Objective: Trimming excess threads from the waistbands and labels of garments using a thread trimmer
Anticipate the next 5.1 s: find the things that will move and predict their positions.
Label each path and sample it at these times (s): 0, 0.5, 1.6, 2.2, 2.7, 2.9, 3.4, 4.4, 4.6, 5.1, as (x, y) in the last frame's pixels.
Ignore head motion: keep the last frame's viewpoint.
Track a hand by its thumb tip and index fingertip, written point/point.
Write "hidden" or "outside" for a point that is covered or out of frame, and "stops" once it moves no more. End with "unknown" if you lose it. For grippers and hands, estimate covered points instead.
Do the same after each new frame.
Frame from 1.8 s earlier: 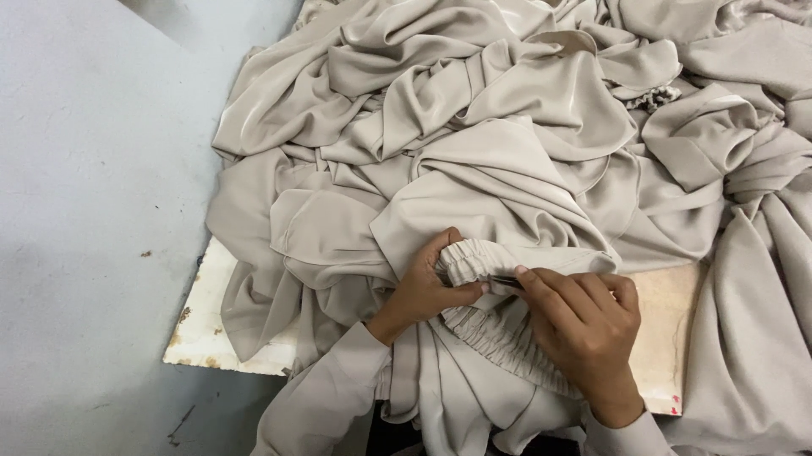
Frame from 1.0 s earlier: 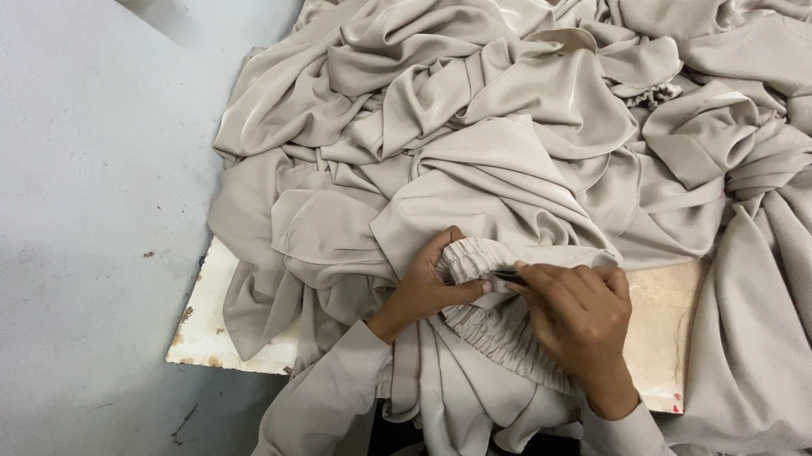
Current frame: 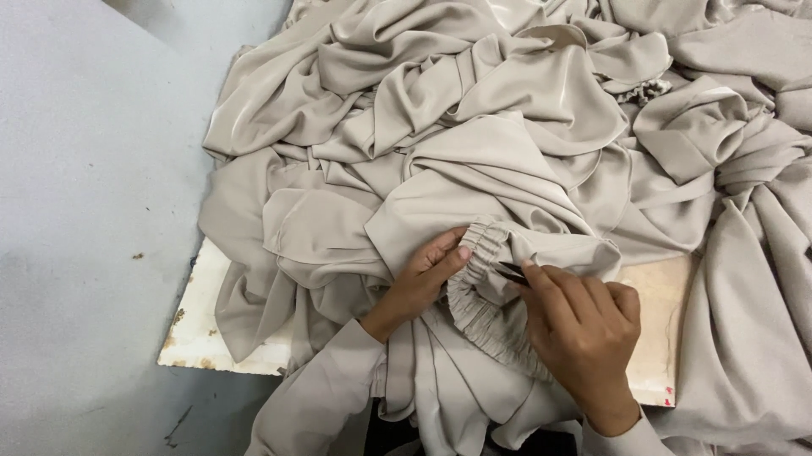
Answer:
teal and black thread trimmer: (515, 272) (513, 270) (499, 423) (545, 340) (524, 310) (524, 302) (565, 311) (532, 332) (530, 336) (526, 308)
beige garment with elastic waistband: (495, 301) (493, 303) (499, 292) (493, 292) (486, 291) (490, 292) (507, 314) (501, 311) (497, 311) (496, 320)
left hand: (470, 248)/(490, 226) (473, 258)/(492, 231) (446, 239)/(460, 208) (462, 267)/(438, 194) (464, 279)/(434, 200) (469, 262)/(426, 184) (507, 329)/(507, 284) (484, 300)/(494, 289) (488, 297)/(499, 287) (493, 312)/(497, 292)
right hand: (525, 275)/(528, 266) (518, 272)/(523, 263) (463, 396)/(491, 398) (521, 311)/(511, 322) (491, 284)/(498, 266) (510, 288)/(507, 280) (529, 288)/(531, 282) (493, 316)/(504, 289) (521, 334)/(505, 307) (517, 316)/(513, 295)

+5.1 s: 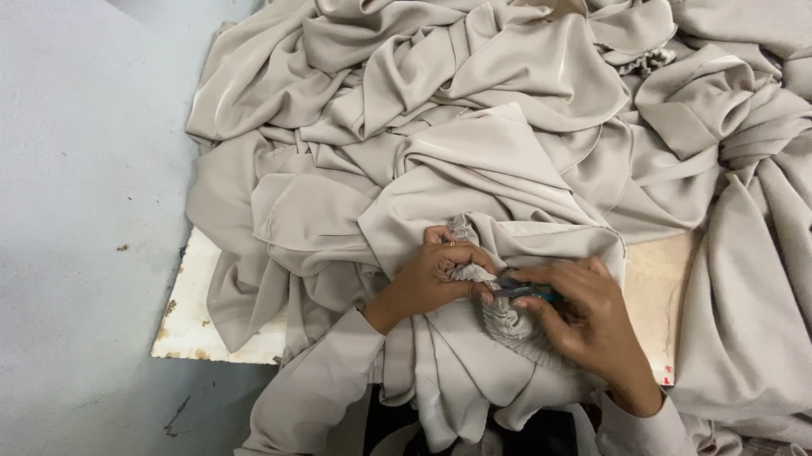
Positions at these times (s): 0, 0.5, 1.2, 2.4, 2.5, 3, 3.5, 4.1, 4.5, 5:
teal and black thread trimmer: (525, 291) (524, 288) (568, 278) (543, 263) (535, 303) (484, 206) (597, 117) (601, 141) (670, 105) (633, 122)
beige garment with elastic waistband: (495, 304) (496, 305) (490, 280) (462, 271) (458, 273) (474, 273) (496, 279) (549, 253) (533, 221) (524, 211)
left hand: (491, 296)/(496, 276) (492, 292)/(493, 278) (417, 225)/(426, 229) (349, 206)/(334, 199) (343, 199)/(328, 195) (402, 207)/(373, 182) (437, 210)/(456, 145) (541, 97)/(549, 118) (464, 85)/(481, 92) (463, 102)/(486, 117)
right hand: (517, 300)/(512, 279) (514, 293)/(511, 282) (549, 286)/(541, 256) (546, 251)/(521, 234) (543, 299)/(530, 272) (451, 222)/(446, 210) (565, 142)/(531, 133) (583, 154)/(589, 98) (603, 114)/(592, 62) (570, 133)/(559, 127)

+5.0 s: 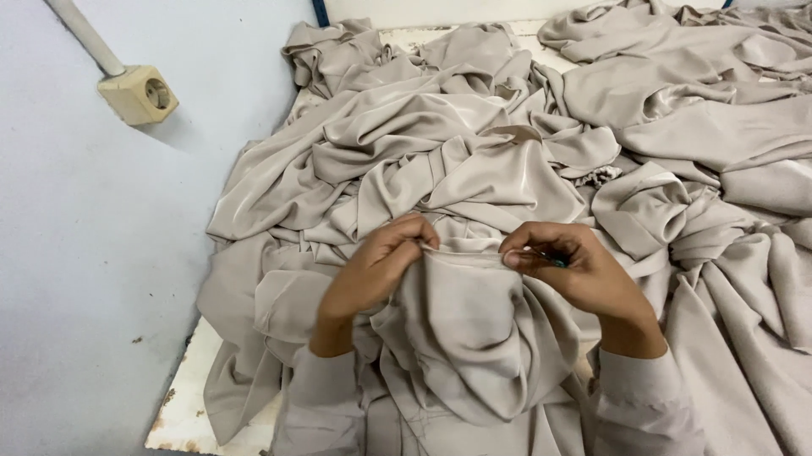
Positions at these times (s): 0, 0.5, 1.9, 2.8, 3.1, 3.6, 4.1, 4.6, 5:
teal and black thread trimmer: (553, 258) (574, 252) (499, 253) (531, 260) (533, 266) (514, 280) (525, 274) (530, 292) (501, 264)
beige garment with elastic waistband: (472, 329) (478, 324) (468, 328) (465, 327) (463, 331) (469, 340) (463, 336) stops
left hand: (419, 244)/(439, 253) (502, 270)/(464, 252) (480, 263)/(456, 237) (459, 250)/(424, 244) (443, 258)/(455, 230) (436, 265)/(458, 254) (456, 277)/(447, 254) (429, 262)/(422, 275) (426, 270)/(417, 288)
right hand: (508, 263)/(498, 260) (517, 236)/(516, 225) (513, 244)/(513, 247) (494, 248)/(500, 240) (496, 246)/(506, 239) (490, 316)/(472, 294) (483, 298)/(478, 274) (499, 323)/(486, 273) (485, 272)/(488, 265)

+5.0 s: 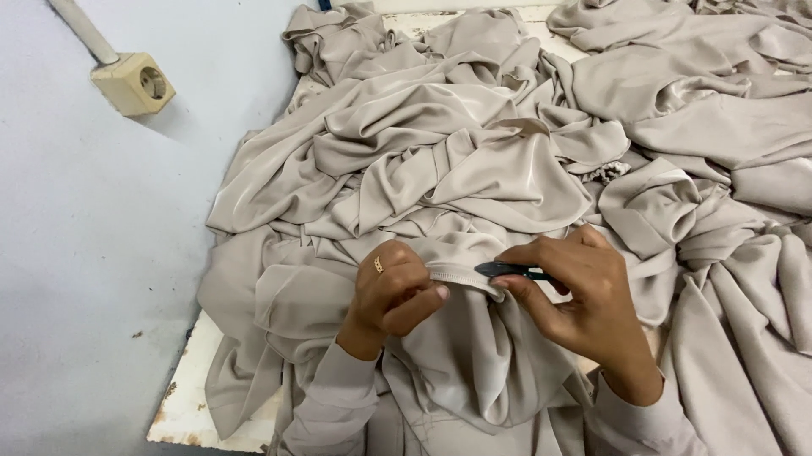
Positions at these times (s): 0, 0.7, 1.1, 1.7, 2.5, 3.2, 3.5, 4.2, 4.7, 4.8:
teal and black thread trimmer: (515, 271) (559, 304) (495, 284) (533, 337) (485, 421) (475, 409) (476, 413) (478, 411) (536, 381) (529, 392)
beige garment with elastic waistband: (469, 345) (468, 332) (445, 321) (480, 362) (458, 394) (445, 410) (446, 412) (458, 401) (471, 401) (468, 398)
left hand: (435, 273)/(426, 292) (438, 295)/(430, 291) (416, 262)/(404, 257) (504, 298)/(495, 280) (443, 367)/(445, 385) (440, 370)/(439, 389) (440, 379)/(446, 393) (443, 371)/(443, 387) (465, 404)/(447, 370) (463, 393)/(438, 375)
right hand: (498, 279)/(501, 271) (498, 307)/(506, 307) (468, 275)/(473, 255) (527, 286)/(512, 294) (482, 398)/(462, 372) (465, 400)/(476, 390) (470, 401)/(475, 394) (469, 398)/(476, 392) (505, 377)/(503, 375) (492, 389)/(497, 376)

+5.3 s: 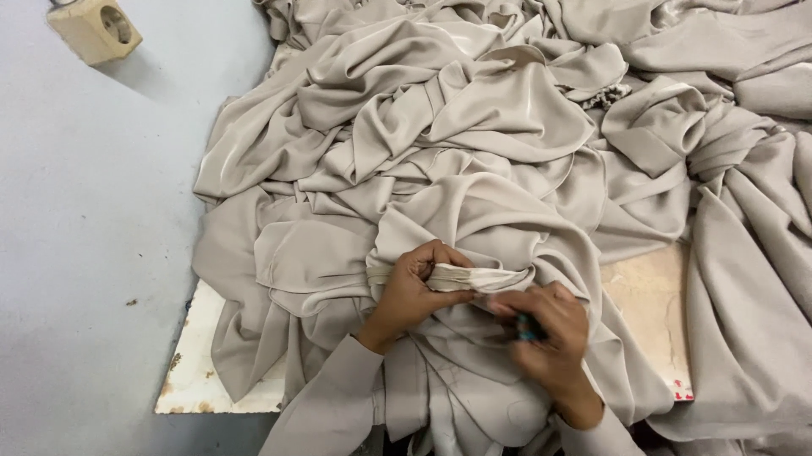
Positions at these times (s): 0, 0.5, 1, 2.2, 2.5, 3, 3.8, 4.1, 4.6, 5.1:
teal and black thread trimmer: (525, 329) (512, 331) (503, 288) (475, 290) (472, 292) (483, 346) (458, 296) (458, 296) (478, 323) (516, 291)
beige garment with elastic waistband: (482, 310) (473, 312) (470, 314) (471, 310) (471, 310) (465, 305) (461, 314) (462, 314) stops
left hand: (476, 296)/(445, 279) (471, 292)/(447, 285) (465, 287)/(441, 278) (469, 289)/(443, 279) (469, 288)/(438, 279) (469, 287)/(458, 273) (460, 282)/(449, 278) (467, 285)/(451, 276) (468, 286)/(440, 289) (461, 284)/(433, 283)
right hand: (519, 334)/(495, 304) (499, 321)/(483, 303) (502, 294)/(508, 278) (496, 289)/(481, 286) (497, 292)/(481, 282) (481, 345)/(460, 334) (466, 300)/(466, 289) (482, 296)/(468, 292) (470, 322)/(472, 278) (501, 300)/(512, 277)

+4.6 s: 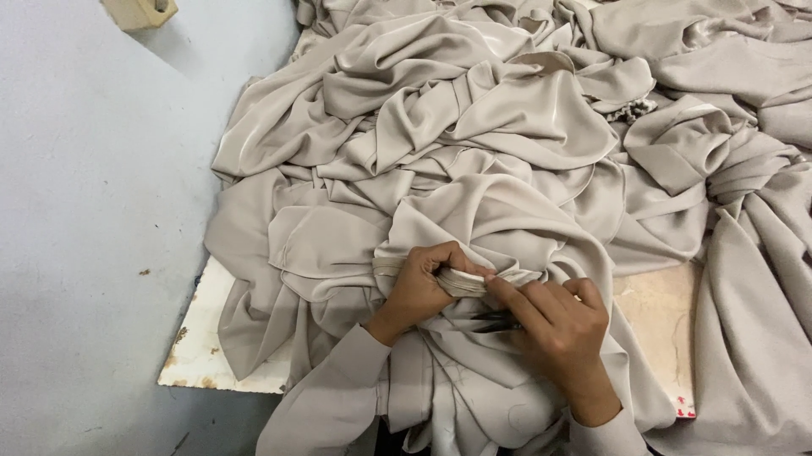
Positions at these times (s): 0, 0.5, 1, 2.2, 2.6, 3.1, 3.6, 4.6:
teal and black thread trimmer: (497, 322) (534, 293) (513, 293) (579, 288) (547, 280) (530, 281) (505, 372) (554, 386)
beige garment with elastic waistband: (482, 308) (486, 310) (486, 313) (498, 312) (490, 311) (491, 311) (491, 303) (508, 310)
left hand: (486, 285)/(459, 285) (481, 282)/(452, 279) (484, 282)/(455, 278) (489, 278)/(503, 266) (479, 260)/(492, 265) (485, 268)/(498, 265) (478, 252)/(484, 249) (444, 229)/(428, 201)
right hand: (491, 320)/(494, 276) (519, 301)/(532, 279) (500, 297)/(507, 286) (539, 277)/(553, 269) (535, 286)/(541, 266) (527, 281)/(529, 273) (499, 353)/(486, 335) (553, 389)/(526, 351)

